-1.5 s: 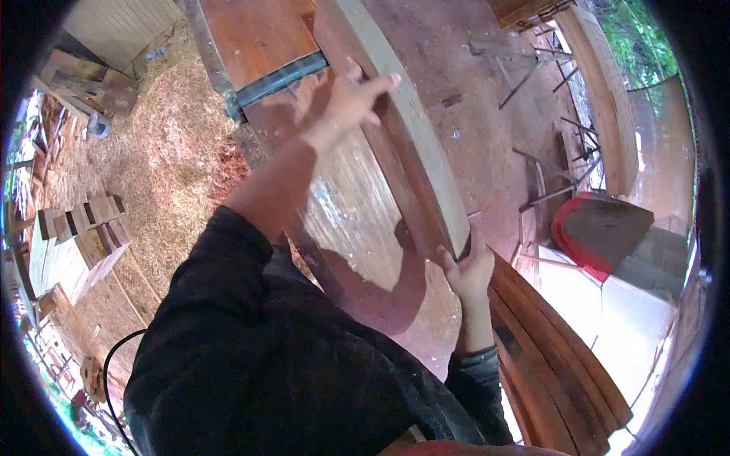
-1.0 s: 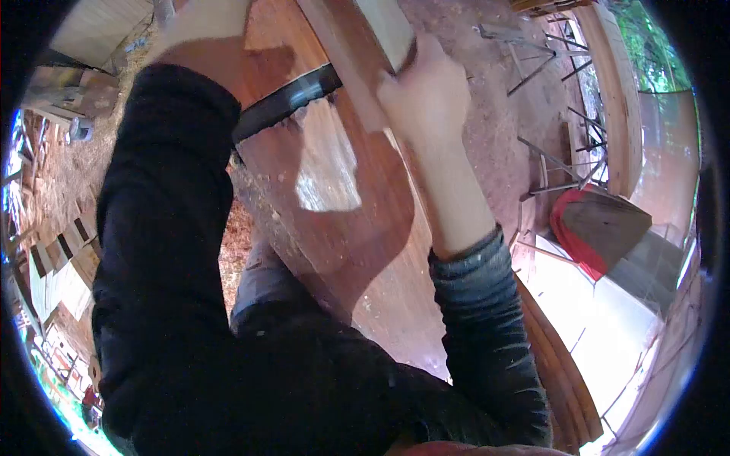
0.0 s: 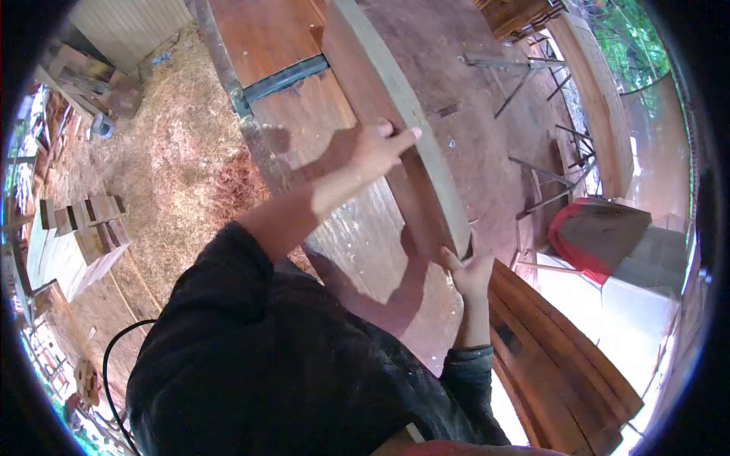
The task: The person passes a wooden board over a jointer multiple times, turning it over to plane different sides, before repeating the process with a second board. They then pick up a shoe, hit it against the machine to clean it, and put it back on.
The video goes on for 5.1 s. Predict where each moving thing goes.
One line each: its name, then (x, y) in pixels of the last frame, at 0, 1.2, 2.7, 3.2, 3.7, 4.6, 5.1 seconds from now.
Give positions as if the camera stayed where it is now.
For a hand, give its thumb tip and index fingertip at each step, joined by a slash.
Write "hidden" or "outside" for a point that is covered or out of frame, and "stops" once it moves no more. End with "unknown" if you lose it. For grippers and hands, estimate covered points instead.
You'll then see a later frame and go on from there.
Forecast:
thick wooden board: (399, 125) (399, 123) hidden hidden outside (224, 83) (220, 91)
left hand: (420, 135)/(404, 147) (409, 111)/(395, 111) unknown
right hand: (447, 249)/(462, 228) (441, 231)/(464, 209) unknown

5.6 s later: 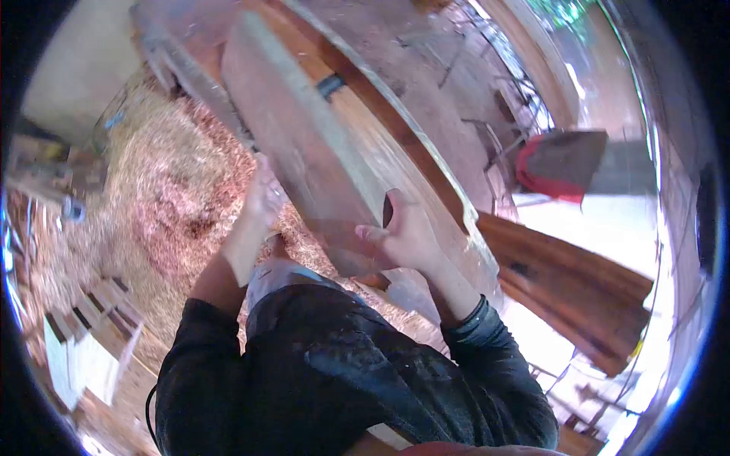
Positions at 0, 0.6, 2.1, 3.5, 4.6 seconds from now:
thick wooden board: (308, 148) (441, 274) (460, 174) (471, 205) (463, 178)
left hand: (257, 164)/(281, 160) (422, 270)/(399, 269) (434, 140)/(421, 138) (442, 141)/(421, 130) (432, 122)/(415, 111)
right hand: (368, 232)/(388, 206) (468, 363)/(481, 344) (495, 233)/(501, 212) (492, 254)/(499, 242) (487, 230)/(497, 210)

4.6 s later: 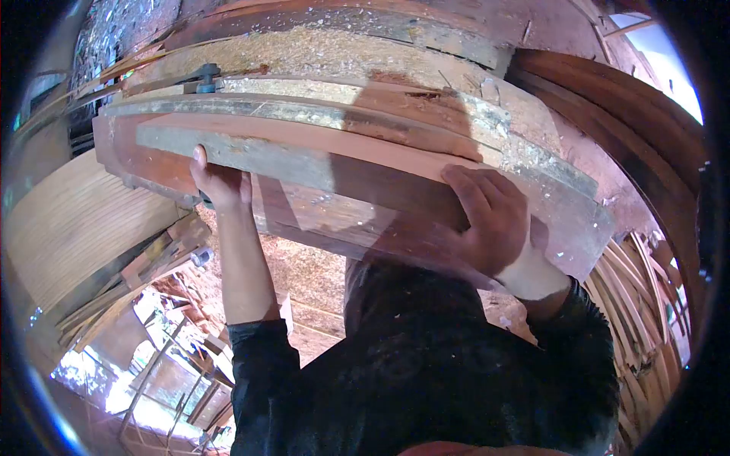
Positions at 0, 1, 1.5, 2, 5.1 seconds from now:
thick wooden board: (302, 165) (272, 156) (250, 147) (225, 138) hidden
left hand: (196, 149)/(205, 124) (169, 145)/(181, 127) (151, 140)/(168, 122) (139, 140)/(155, 120) unknown
right hand: (438, 223)/(448, 169) (380, 205)/(379, 152) (335, 175)/(335, 151) (288, 171)/(293, 158) unknown

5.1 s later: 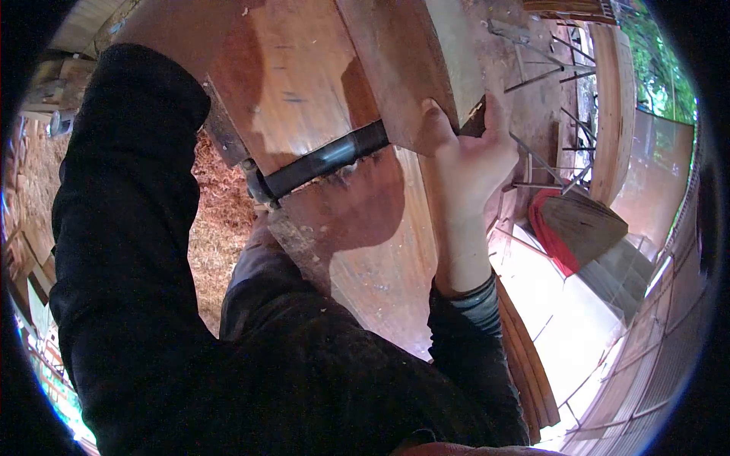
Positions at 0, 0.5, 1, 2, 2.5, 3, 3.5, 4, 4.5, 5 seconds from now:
thick wooden board: hidden hidden outside (196, 389) (177, 324) (139, 267) (117, 262) (100, 326) (82, 329) (78, 330)

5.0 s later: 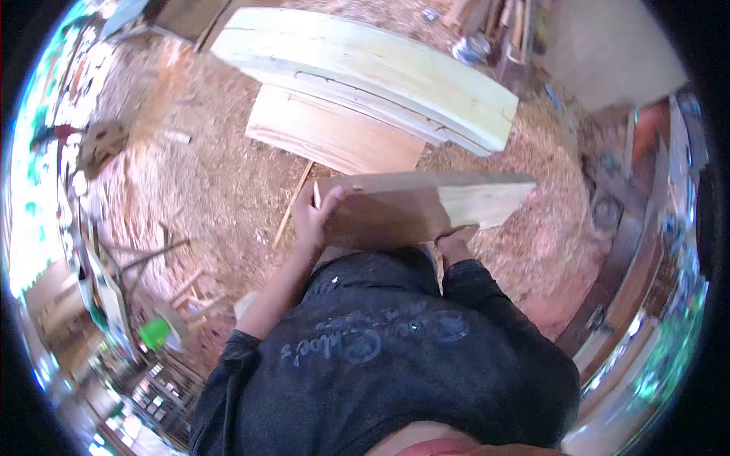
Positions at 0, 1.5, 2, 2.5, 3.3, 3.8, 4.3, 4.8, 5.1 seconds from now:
thick wooden board: (416, 207) (339, 159) (340, 153) (422, 127) stops
left hand: (338, 190)/(331, 193) (262, 107)/(257, 115) (264, 111)/(255, 108) (328, 175)/(333, 157) (487, 291)/(488, 284) (553, 299)/(553, 292) (555, 325)/(553, 318) (553, 267)/(547, 259) (544, 250)/(540, 244)
right hand: (471, 215)/(451, 214) (366, 168)/(366, 173) (339, 178)/(344, 181) (362, 239)/(367, 240) (386, 350)/(386, 348) (464, 371)/(459, 366) (481, 381)/(477, 381) (551, 379)/(547, 378) (563, 362)/(560, 362)

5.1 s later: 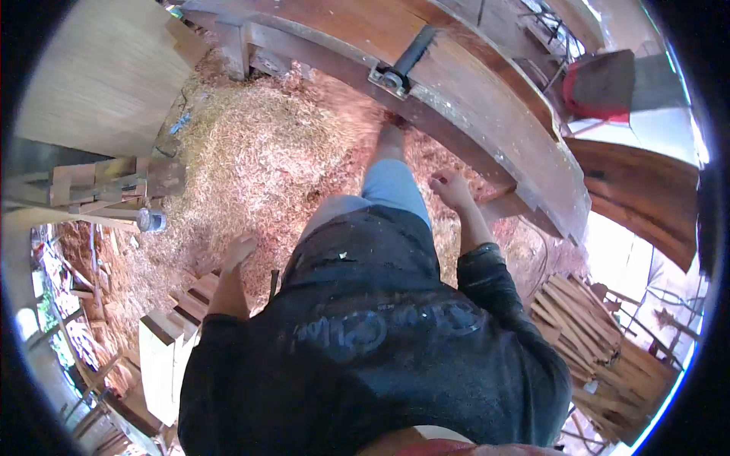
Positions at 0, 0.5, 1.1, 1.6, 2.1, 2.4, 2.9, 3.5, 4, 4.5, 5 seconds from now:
left hand: (256, 240)/(254, 240) (292, 166)/(287, 161) (271, 185)/(269, 186) (260, 284)/(259, 286) (286, 116)/(287, 111) (283, 192)/(277, 188) (221, 254)/(218, 254) (294, 103)/(288, 97) (286, 242)/(280, 243) (415, 219)/(403, 214) (365, 293)/(357, 293)
right hand: (431, 182)/(434, 182) (440, 233)/(445, 235) (447, 229)/(452, 231) (373, 123)/(377, 120) (454, 289)/(455, 293) (449, 190)/(452, 196) (366, 114)/(372, 109) (444, 292)/(443, 299) (483, 171)/(482, 175) (496, 202)/(496, 205) (484, 206)/(486, 210)

